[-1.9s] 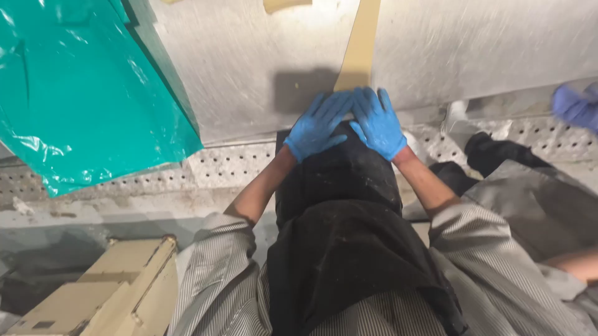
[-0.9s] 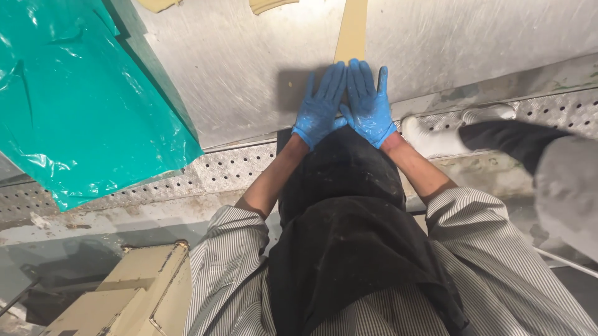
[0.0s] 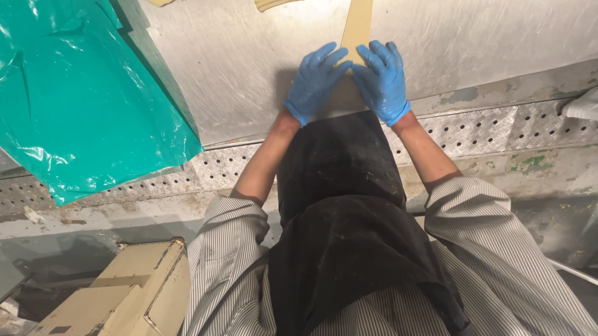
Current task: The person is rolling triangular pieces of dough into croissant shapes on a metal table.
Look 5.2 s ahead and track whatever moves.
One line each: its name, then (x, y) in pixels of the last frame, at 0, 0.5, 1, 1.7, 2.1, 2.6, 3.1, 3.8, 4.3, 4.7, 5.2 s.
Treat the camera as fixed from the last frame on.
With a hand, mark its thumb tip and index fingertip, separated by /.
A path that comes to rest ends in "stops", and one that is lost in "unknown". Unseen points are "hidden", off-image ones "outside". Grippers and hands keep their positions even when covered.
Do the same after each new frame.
dough triangle rolled into a croissant: (355, 42) (356, 42) (364, 41) (336, 77) (311, 97) (263, 85) (254, 76) (251, 64) (247, 59) (239, 63) (245, 61)
left hand: (337, 76)/(348, 60) (348, 69)/(352, 43) (357, 62)/(362, 31) (324, 83)/(336, 57) (304, 109)/(301, 69) (273, 90)/(287, 70) (261, 86)/(278, 60) (256, 71)/(278, 47) (246, 66)/(272, 38) (228, 67)/(256, 39) (229, 65)/(265, 38)
right hand: (356, 75)/(355, 67) (356, 66)/(359, 53) (363, 60)/(367, 41) (344, 78)/(345, 60) (327, 105)/(347, 88) (280, 97)/(296, 69) (273, 84)/(296, 65) (269, 75)/(293, 54) (270, 63)/(288, 54) (274, 63)/(287, 54) (289, 56)/(300, 49)

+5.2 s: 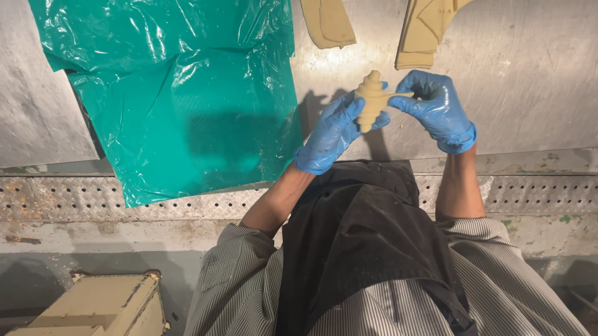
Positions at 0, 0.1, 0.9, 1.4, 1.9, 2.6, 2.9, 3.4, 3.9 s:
dough triangle rolled into a croissant: (372, 100) (374, 98) (333, 83) outside outside outside hidden hidden hidden
dough triangle rolled into a croissant: hidden hidden hidden hidden (432, 22) outside (471, 42) (410, 152) (398, 110)
left hand: (358, 100)/(380, 86) (357, 100)/(373, 87) (319, 83)/(342, 73) outside (176, 12)/outside (391, 111)/(385, 93) (391, 101)/(420, 100) (406, 163)/(414, 151) (378, 148)/(383, 144)
right hand: (392, 102)/(399, 99) (393, 101)/(400, 98) (342, 75)/(333, 62) (365, 75)/(355, 73) (415, 52)/(451, 31) (478, 1)/(470, 20) (497, 39)/(487, 39) (437, 150)/(411, 149) (409, 83)/(394, 80)

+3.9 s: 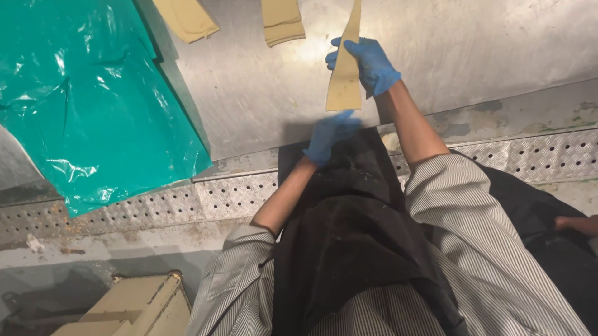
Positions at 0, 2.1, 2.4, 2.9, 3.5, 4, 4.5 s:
dough triangle rolled into a croissant: (345, 75) (352, 61) (355, 69) (351, 72) (348, 72) (352, 70) (351, 67)
left hand: (343, 122)/(350, 117) (339, 112)/(338, 86) (329, 105)/(339, 95) (339, 104)/(340, 93) (335, 104)/(335, 99) (353, 145)/(349, 106) (353, 139)/(351, 97)
right hand: (347, 41)/(335, 43) (359, 22)/outside (375, 110)/(370, 95) (362, 100)/(363, 89) (364, 107)/(359, 96) (350, 140)/(351, 111) (347, 129)/(354, 95)

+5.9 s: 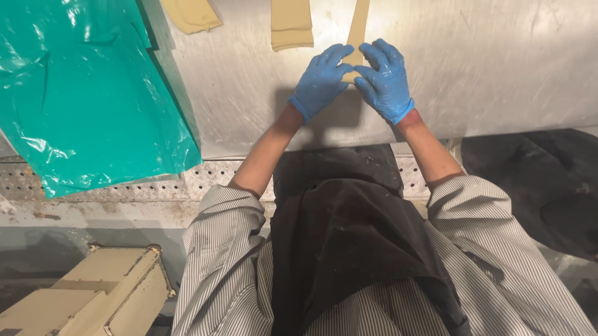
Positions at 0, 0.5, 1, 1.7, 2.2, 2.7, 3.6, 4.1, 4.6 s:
dough triangle rolled into a croissant: (353, 62) (361, 67) (351, 111) (348, 132) (351, 130) (346, 129) (342, 123) (284, 99) outside
left hand: (344, 78)/(351, 66) (358, 87)/(358, 62) (346, 120)/(354, 101) (334, 131)/(357, 122) (341, 139)/(361, 113) (356, 144)/(367, 110) (332, 119)/(354, 103) (280, 96)/(290, 82) outside
right hand: (354, 83)/(356, 68) (358, 93)/(378, 47) (367, 120)/(375, 109) (367, 135)/(381, 127) (380, 131)/(389, 125) (372, 128)/(374, 119) (367, 115)/(369, 110) (346, 97)/(351, 87) (378, 119)/(379, 112)

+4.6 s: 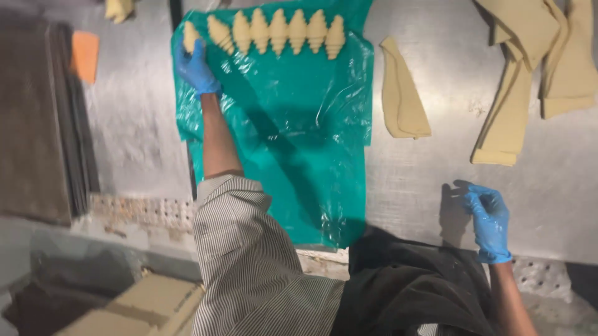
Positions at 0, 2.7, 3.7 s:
dough triangle rolled into a croissant: (191, 37) (289, 28) hidden
dough triangle rolled into a croissant: (528, 26) (545, 82) (511, 215)
left hand: (199, 39)/(189, 33) (447, 45)/(452, 52) (529, 230)/(540, 216)
right hand: (469, 196)/(470, 190) (593, 69)/(586, 66) (514, 256)/(519, 242)

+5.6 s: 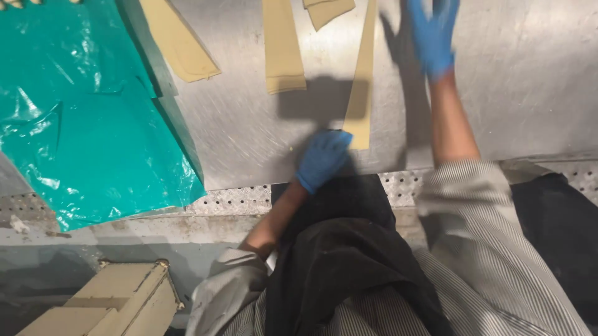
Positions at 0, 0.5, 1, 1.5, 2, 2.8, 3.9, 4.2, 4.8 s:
dough triangle rolled into a croissant: (360, 98) (352, 100) (352, 104) (353, 95) (356, 89) (363, 70) (376, 63) (368, 84) (179, 178)
left hand: (346, 156)/(351, 136) (326, 143)/(328, 137) (340, 184)/(346, 150) (346, 167)/(345, 132) (355, 170)/(350, 129) (348, 110)/(358, 98) (365, 72)/(382, 45) (360, 90)/(370, 67) (169, 185)/(186, 155)
right hand: (357, 38)/(362, 12) (360, 142)/(360, 137) (342, 180)/(345, 154) (341, 163)/(349, 132) (349, 152)/(352, 125) (364, 112)/(363, 100) (374, 76)/(389, 58) (369, 98)/(371, 66) (170, 191)/(188, 173)

